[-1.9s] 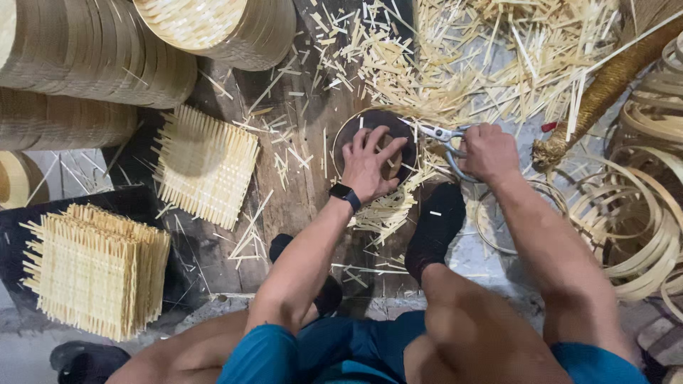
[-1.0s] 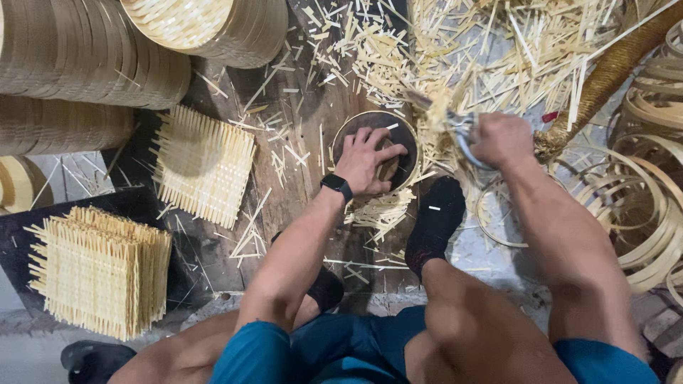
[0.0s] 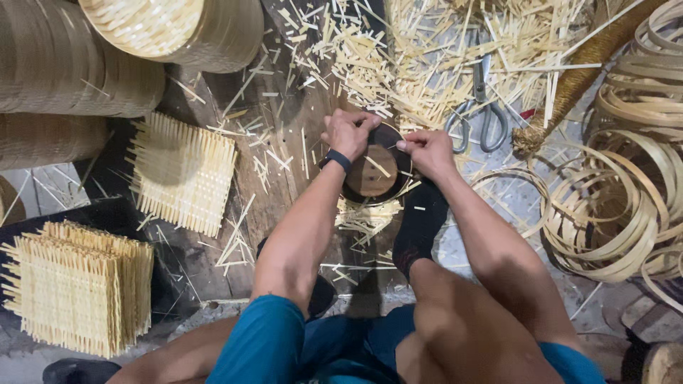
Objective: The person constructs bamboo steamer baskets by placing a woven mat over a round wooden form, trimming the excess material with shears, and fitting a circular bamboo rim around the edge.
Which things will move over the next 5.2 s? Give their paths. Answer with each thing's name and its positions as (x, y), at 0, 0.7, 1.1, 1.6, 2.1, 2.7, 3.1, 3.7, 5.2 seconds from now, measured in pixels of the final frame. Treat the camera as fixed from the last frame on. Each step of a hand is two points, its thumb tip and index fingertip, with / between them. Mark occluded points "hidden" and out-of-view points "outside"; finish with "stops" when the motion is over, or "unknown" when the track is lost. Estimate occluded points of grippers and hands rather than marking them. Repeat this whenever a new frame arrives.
round dark wooden form: (372, 164) (372, 156) (368, 144) (381, 144) (396, 154) (398, 148) (386, 154) (407, 175) (410, 167)
round woven bamboo basket: (372, 163) (371, 157) (368, 144) (372, 136) (398, 132) (393, 123) (373, 132) (328, 122) outside
left hand: (376, 121)/(369, 120) (335, 159)/(329, 158) (350, 173)/(357, 175) (362, 162)/(359, 138) (389, 147)/(388, 123) (383, 130)/(385, 107) (371, 114)/(374, 111) (371, 129)/(352, 107) (164, 12)/outside
right hand: (399, 145)/(406, 140) (406, 144)/(410, 145) (394, 165)/(392, 168) (367, 165)/(401, 130) (400, 157)/(408, 142) (402, 146)/(406, 136) (384, 163)/(409, 137) (430, 177)/(415, 163) (437, 163)/(424, 159)

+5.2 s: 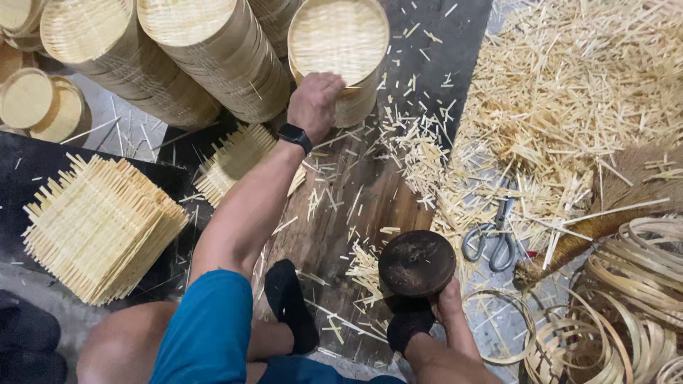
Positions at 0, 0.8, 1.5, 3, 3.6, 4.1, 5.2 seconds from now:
round dark wooden form: (416, 265) (405, 218) (398, 210) hidden hidden hidden hidden
round woven bamboo basket: (338, 41) (335, 64) stops
woven bamboo mat: (243, 162) (243, 162) (239, 179) (410, 211) (410, 218) stops
circular bamboo rim: (494, 326) (494, 326) (494, 326) (517, 315) (518, 363) (494, 333) (477, 376)
left hand: (331, 91)/(343, 81) (355, 188)/(354, 167) (248, 182)/(243, 187) (356, 204)/(338, 188) (355, 203)/(344, 188) (459, 232)/(479, 233) (464, 273)/(462, 283)
right hand: (440, 269)/(429, 263) (423, 246)/(417, 238) (409, 255)/(405, 257) (533, 289)/(547, 280) (542, 322)/(541, 314) (486, 262)/(493, 254) (484, 302)/(495, 293)

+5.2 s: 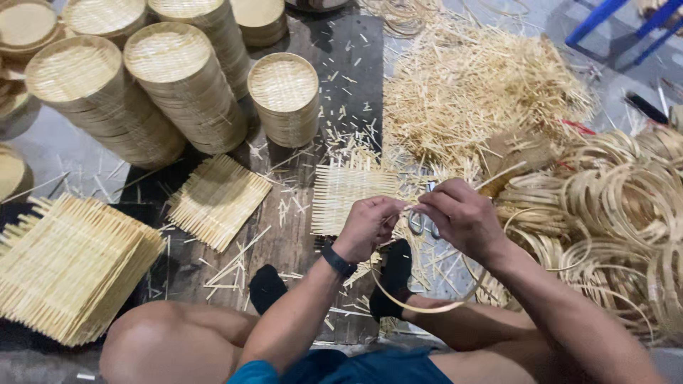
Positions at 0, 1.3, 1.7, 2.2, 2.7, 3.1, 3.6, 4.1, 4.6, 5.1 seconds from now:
woven bamboo mat: (353, 198) (353, 198) (353, 198) (353, 198) (353, 198) (353, 198) (353, 198) (353, 176) (346, 182) (349, 188)
circular bamboo rim: (427, 259) (365, 213) (357, 181) (347, 203) (347, 202) (346, 206) (344, 210) (348, 210) (346, 205) (347, 212)
left hand: (400, 206)/(401, 213) (341, 168)/(341, 183) (321, 163)/(317, 176) (315, 206)/(312, 204) (315, 208)/(312, 204) (313, 209)/(307, 206) (314, 210)/(309, 205) (348, 187)/(348, 182) (347, 183)/(349, 180) (344, 185)/(338, 193)
right hand: (416, 209)/(421, 200) (421, 178)/(403, 189) (397, 187)/(390, 191) (376, 206)/(378, 202) (377, 205)/(379, 202) (376, 207)/(378, 204) (374, 211)/(378, 208) (327, 247)/(333, 216) (355, 193)/(355, 183) (360, 186)/(357, 187)

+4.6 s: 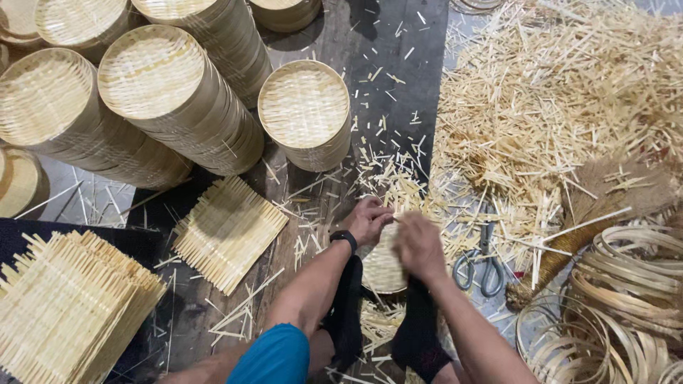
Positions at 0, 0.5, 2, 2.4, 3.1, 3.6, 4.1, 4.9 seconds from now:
metal shears: (481, 259) (481, 259) (476, 259) (477, 290) (437, 272) (436, 268) (428, 263) (434, 265)
round dark wooden form: hidden hidden (384, 256) (380, 258) (384, 265) stops
woven bamboo mat: (384, 256) (385, 252) (391, 258) (386, 261) (387, 270) (385, 275) (384, 268) (387, 268)
circular bamboo rim: (384, 256) (385, 254) (384, 258) (381, 260) (384, 268) stops
left hand: (390, 215)/(392, 210) (387, 213)/(378, 217) (403, 277)/(403, 246) (403, 283)/(380, 237) (392, 295)/(396, 247) (381, 301)/(403, 257) (397, 288)/(394, 246) (402, 289)/(396, 244)
right hand: (397, 236)/(399, 223) (406, 217)/(402, 216) (459, 285)/(483, 273) (459, 304)/(465, 302) (446, 287)/(457, 281) (436, 286)/(455, 273) (431, 284)/(451, 273) (436, 282)/(455, 269)

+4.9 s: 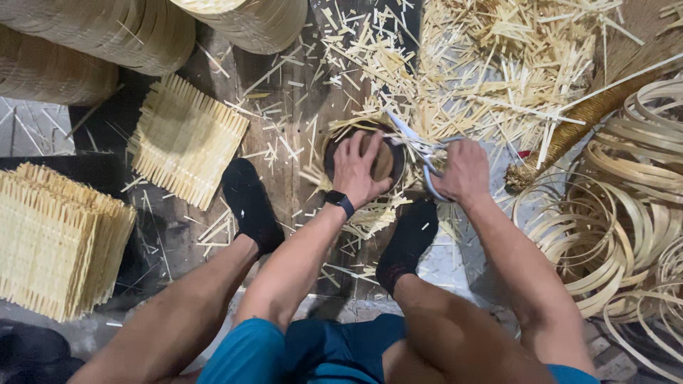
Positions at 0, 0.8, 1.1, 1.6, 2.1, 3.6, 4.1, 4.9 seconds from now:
metal shears: (425, 151) (425, 153) (420, 150) (425, 151) (430, 149) (478, 143) (468, 101) (468, 101)
round dark wooden form: (365, 159) (365, 160) (366, 161) (362, 157) (365, 155) (373, 164) (378, 177) (370, 171)
woven bamboo mat: (365, 161) (365, 160) (366, 161) (362, 157) (365, 156) (373, 165) (378, 176) (371, 172)
circular bamboo rim: (365, 160) (365, 160) (366, 161) (362, 157) (365, 156) (373, 165) (378, 176) (371, 172)
left hand: (388, 181)/(379, 130) (390, 187)/(387, 137) (383, 192)/(392, 145) (378, 198)/(391, 149) (375, 189)/(389, 150) (393, 188)/(385, 144) (383, 133)/(376, 133) (339, 157)/(334, 157)
right hand: (431, 168)/(454, 152) (437, 169)/(454, 158) (435, 170)/(447, 154) (440, 169)/(452, 160) (438, 168)/(455, 154) (469, 161)/(507, 151) (409, 163)/(414, 165) (406, 173)/(412, 173)

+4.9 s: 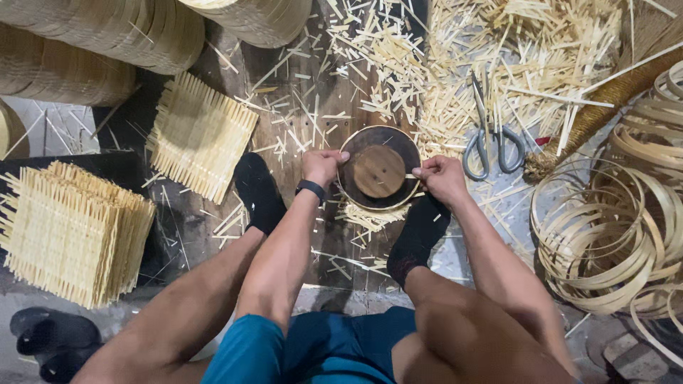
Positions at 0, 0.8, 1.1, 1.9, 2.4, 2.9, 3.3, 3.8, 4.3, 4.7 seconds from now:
round dark wooden form: (378, 169) (375, 160) (397, 159) (486, 151) (484, 147) (481, 148) (484, 147) (486, 149) (440, 138) (372, 140)
woven bamboo mat: (379, 169) (372, 160) (390, 141) (337, 130) outside outside outside outside outside outside
circular bamboo rim: (379, 169) (372, 160) (393, 139) (337, 130) outside outside outside outside outside outside
left hand: (346, 154)/(342, 155) (343, 176)/(344, 166) (375, 158)/(370, 138) (381, 153)/(378, 135) outside outside outside outside (358, 118)/(344, 101) (285, 136)/(283, 127)
right hand: (414, 169)/(420, 169) (399, 182)/(432, 145) (393, 160)/(409, 147) (461, 163)/(515, 131) (459, 159)/(512, 128) (457, 161)/(510, 129) (459, 160)/(513, 128) (462, 162)/(516, 129) (467, 148)/(461, 119) (405, 159)/(401, 166)

